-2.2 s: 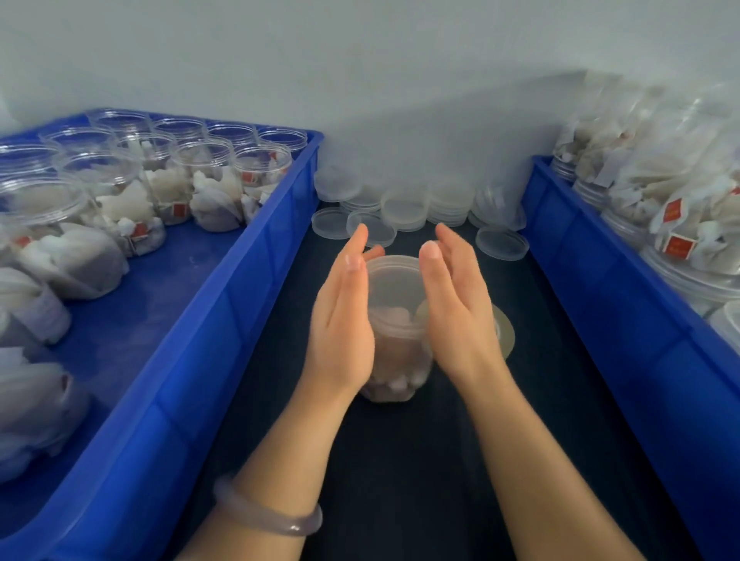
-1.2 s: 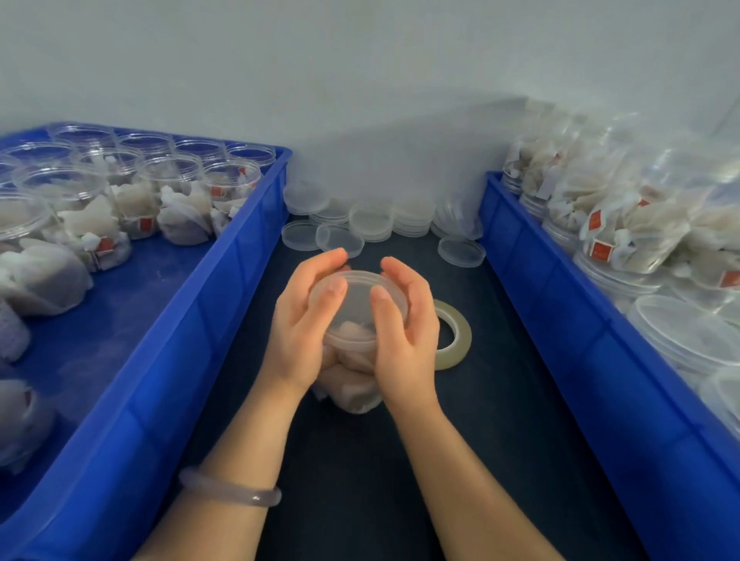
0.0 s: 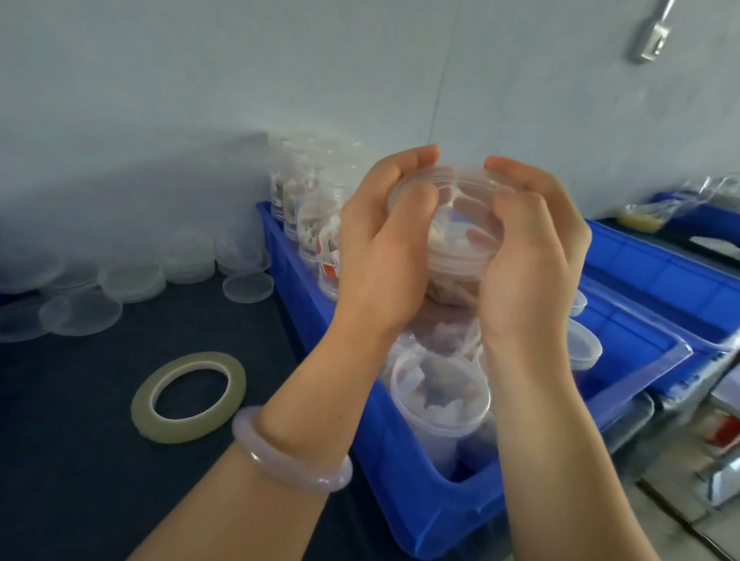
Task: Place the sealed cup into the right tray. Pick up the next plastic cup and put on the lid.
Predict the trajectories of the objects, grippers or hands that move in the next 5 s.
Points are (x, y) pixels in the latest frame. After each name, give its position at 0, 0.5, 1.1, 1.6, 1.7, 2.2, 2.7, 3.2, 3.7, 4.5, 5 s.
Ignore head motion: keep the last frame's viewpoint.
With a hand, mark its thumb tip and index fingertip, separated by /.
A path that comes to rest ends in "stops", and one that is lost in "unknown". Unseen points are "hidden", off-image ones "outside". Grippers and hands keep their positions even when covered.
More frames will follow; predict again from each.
clear lidded jar of tea bags: (451, 249) (555, 222) (542, 220) (526, 257) (524, 266) (511, 303) hidden hidden hidden hidden hidden
clear plastic jar of tea bags: outside outside outside outside outside outside outside outside outside (10, 290) (65, 359)
translucent round plastic lid: (247, 287) (247, 287) (247, 287) (247, 287) (247, 287) (247, 287) (247, 287) (247, 287) (247, 287) (237, 284) (231, 283)
left hand: (426, 190)/(443, 156) (534, 173)/(536, 159) (530, 181)/(532, 174) (511, 217)/(512, 214) (509, 230)/(511, 229) (501, 259)/(499, 253) (505, 229)/(505, 183) outside outside outside outside/(17, 286)
right hand: (502, 197)/(481, 163) (589, 173)/(578, 160) (570, 181)/(562, 173) (544, 226)/(533, 217) (538, 237)/(525, 227) (514, 262)/(507, 264) (511, 206)/(496, 206) outside outside outside (207, 284)/(221, 277)

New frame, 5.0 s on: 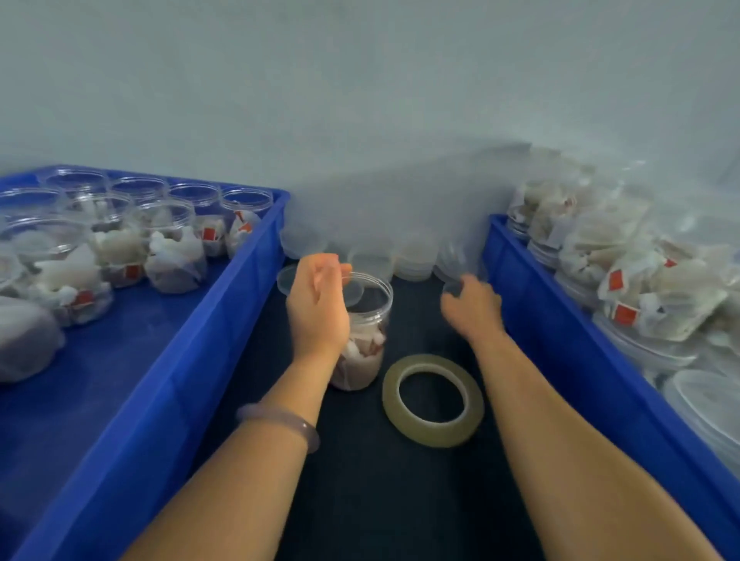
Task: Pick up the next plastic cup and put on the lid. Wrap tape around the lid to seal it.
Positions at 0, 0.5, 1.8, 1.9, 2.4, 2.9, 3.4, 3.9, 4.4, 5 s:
clear plastic jar of tea bags: (361, 332) (359, 335) (379, 376) (376, 377) (377, 377) (349, 350) stops
translucent round plastic lid: (457, 290) (416, 309) (379, 318) (375, 322) (375, 326) (350, 305) stops
roll of clear tape: (432, 399) (432, 399) (432, 399) (432, 399) (432, 399) (459, 405) (424, 402) (413, 397) (413, 410) (425, 381)
left hand: (329, 262)/(342, 260) (327, 275)/(350, 281) (319, 306)/(379, 328) (320, 307)/(381, 326) (325, 317)/(370, 335) (304, 330)/(301, 314) (420, 429)/(395, 360) (384, 401)/(382, 376) (367, 398)/(378, 406) (384, 398)/(384, 401)
right hand: (447, 289)/(455, 283) (398, 347)/(396, 269) (340, 346)/(371, 301) (333, 339)/(387, 303) (333, 348)/(370, 288) (428, 463)/(435, 423) (420, 440)/(405, 414) (397, 448)/(386, 404) (379, 464)/(383, 427) (391, 399)/(377, 371)

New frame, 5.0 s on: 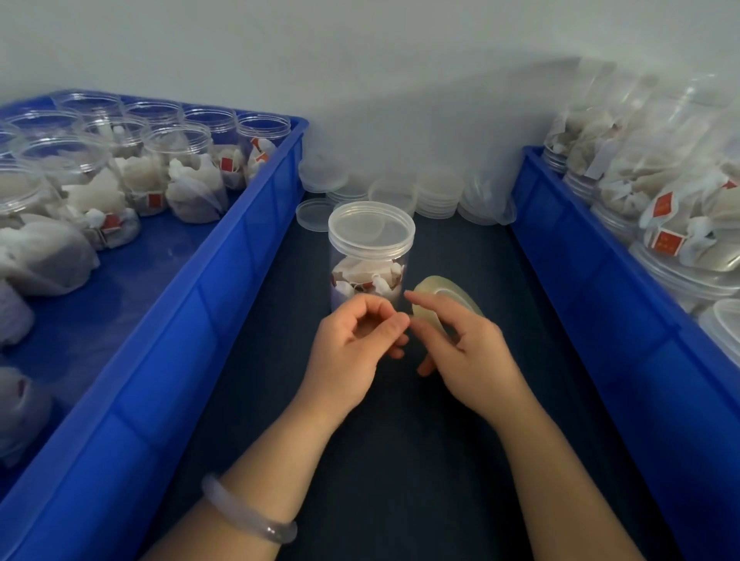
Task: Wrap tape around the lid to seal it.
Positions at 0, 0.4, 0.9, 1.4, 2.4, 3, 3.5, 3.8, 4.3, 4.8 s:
clear plastic jar of tea bags: (369, 264) (369, 264) (372, 265) (372, 265) (366, 319) (381, 332) (368, 296) (372, 315) (387, 317) (351, 296)
translucent round plastic lid: (371, 227) (371, 227) (372, 226) (372, 227) (363, 252) (391, 264) (366, 251) (372, 253) (388, 249) (345, 244)
roll of clear tape: (445, 309) (479, 266) (445, 237) (434, 241) (465, 269) (471, 261) (447, 270) (460, 258) (495, 273) (438, 259)
left hand: (403, 320)/(404, 322) (371, 269)/(367, 273) (420, 282)/(378, 229) (410, 274)/(377, 225) (370, 274)/(338, 220) (389, 278)/(375, 248) (414, 290)/(341, 218) (395, 274)/(372, 241) (386, 258)/(361, 227) (382, 272)/(328, 216)
right hand: (410, 321)/(397, 294) (432, 280)/(432, 295) (401, 256)/(401, 268) (398, 249)/(400, 264) (416, 264)/(405, 206) (421, 275)/(394, 269) (400, 313)/(381, 225) (432, 273)/(403, 228) (414, 264)/(385, 260) (382, 295)/(376, 218)

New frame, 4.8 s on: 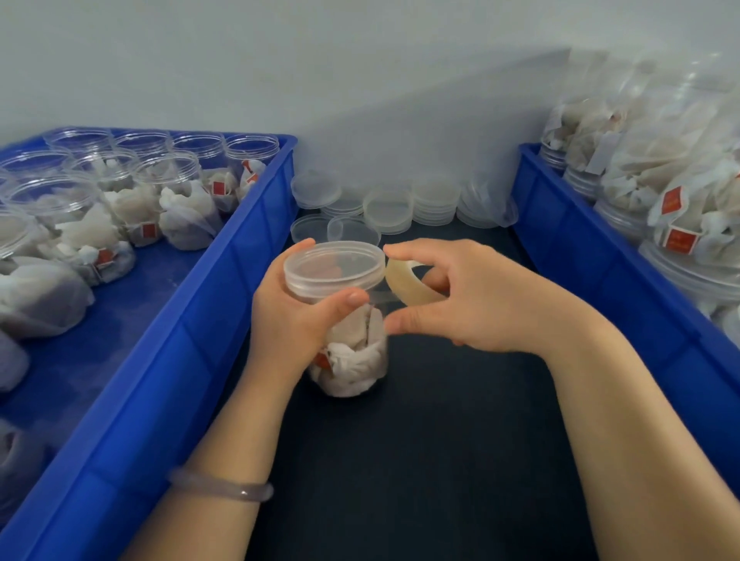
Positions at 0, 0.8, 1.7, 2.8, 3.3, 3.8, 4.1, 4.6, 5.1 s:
clear plastic jar of tea bags: (342, 322) (368, 351) (359, 357) (347, 346) (365, 326) (366, 322) (372, 330) (365, 296) (369, 285)
translucent round plastic lid: (334, 266) (363, 277) (360, 289) (358, 297) (384, 278) (388, 275) (383, 267) (376, 255) (368, 242)
roll of clear tape: (422, 287) (459, 317) (437, 299) (433, 308) (458, 302) (442, 286) (449, 295) (446, 336) (476, 332)
left hand: (370, 297)/(316, 238) (363, 280)/(338, 258) (367, 314)/(356, 262) (370, 364)/(369, 249) (417, 338)/(421, 252) (419, 337)/(424, 236) (415, 310)/(419, 261) (409, 256)/(401, 243) (339, 193)/(317, 166)
right hand: (372, 322)/(363, 238) (393, 280)/(373, 279) (394, 307)/(373, 259) (372, 335)/(354, 273) (401, 324)/(412, 261) (401, 311)/(403, 263) (417, 332)/(406, 266) (439, 347)/(453, 336) (398, 346)/(431, 310)

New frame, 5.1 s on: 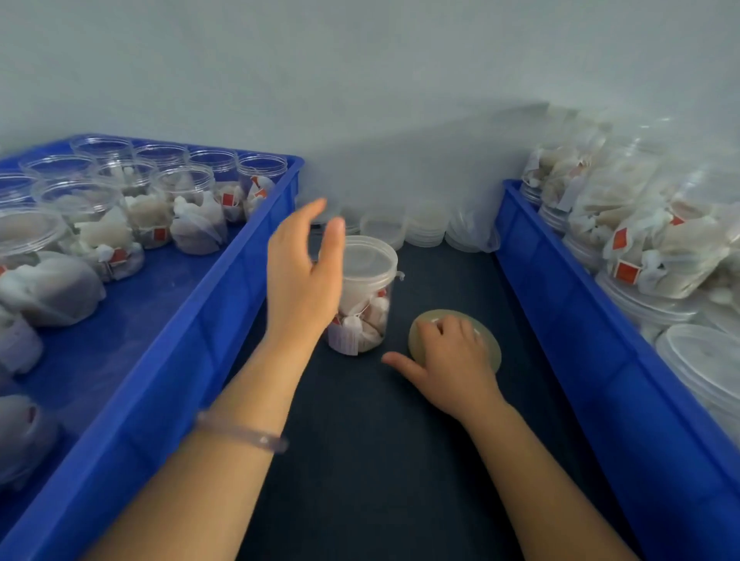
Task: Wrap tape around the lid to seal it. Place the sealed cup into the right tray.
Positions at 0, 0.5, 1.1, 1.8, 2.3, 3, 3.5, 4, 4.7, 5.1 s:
clear plastic jar of tea bags: (362, 297) (357, 300) (345, 305) (369, 322) (375, 330) (377, 341) (378, 349) (398, 353) outside outside
translucent round plastic lid: (364, 258) (356, 261) (338, 256) (366, 270) (378, 280) (377, 306) (381, 315) (409, 322) outside outside
left hand: (343, 216)/(324, 191) (381, 343)/(335, 264) (369, 326)/(322, 267) (375, 353)/(359, 287) (383, 363)/(367, 292) (367, 276)/(359, 248) (357, 278)/(374, 270) (380, 276)/(403, 264) unknown
right hand: (385, 353)/(416, 323) (390, 285)/(393, 271) (378, 278)/(377, 290) (404, 280)/(392, 256) (386, 309)/(395, 257) (401, 266)/(372, 266) (399, 282)/(387, 271) (431, 293)/(425, 268) unknown

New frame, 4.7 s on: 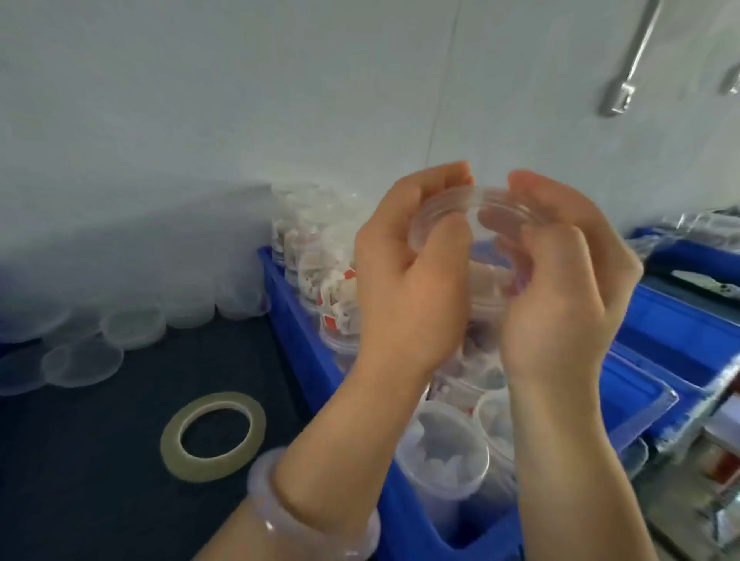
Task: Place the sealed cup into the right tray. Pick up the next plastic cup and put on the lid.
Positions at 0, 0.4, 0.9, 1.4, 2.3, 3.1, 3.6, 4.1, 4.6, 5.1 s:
clear plastic jar of tea bags: (483, 278) (519, 231) (503, 272) (516, 296) hidden hidden hidden hidden hidden hidden
clear plastic jar of tea bags: outside outside outside outside outside outside outside outside (118, 395) (116, 401)
translucent round plastic lid: (486, 235) (523, 204) (504, 247) (520, 268) hidden hidden hidden hidden hidden hidden
left hand: (454, 223)/(474, 175) (503, 208)/(521, 185) (489, 245)/(498, 232) (496, 258)/(497, 254) (518, 255)/(521, 246) outside outside outside (23, 350)/(51, 350) (23, 369)/(49, 343)
right hand: (534, 227)/(508, 174) (543, 195)/(532, 181) (522, 246)/(508, 232) (518, 258)/(505, 255) (527, 255)/(521, 251) outside outside outside (86, 393)/(63, 387) (94, 378)/(97, 381)

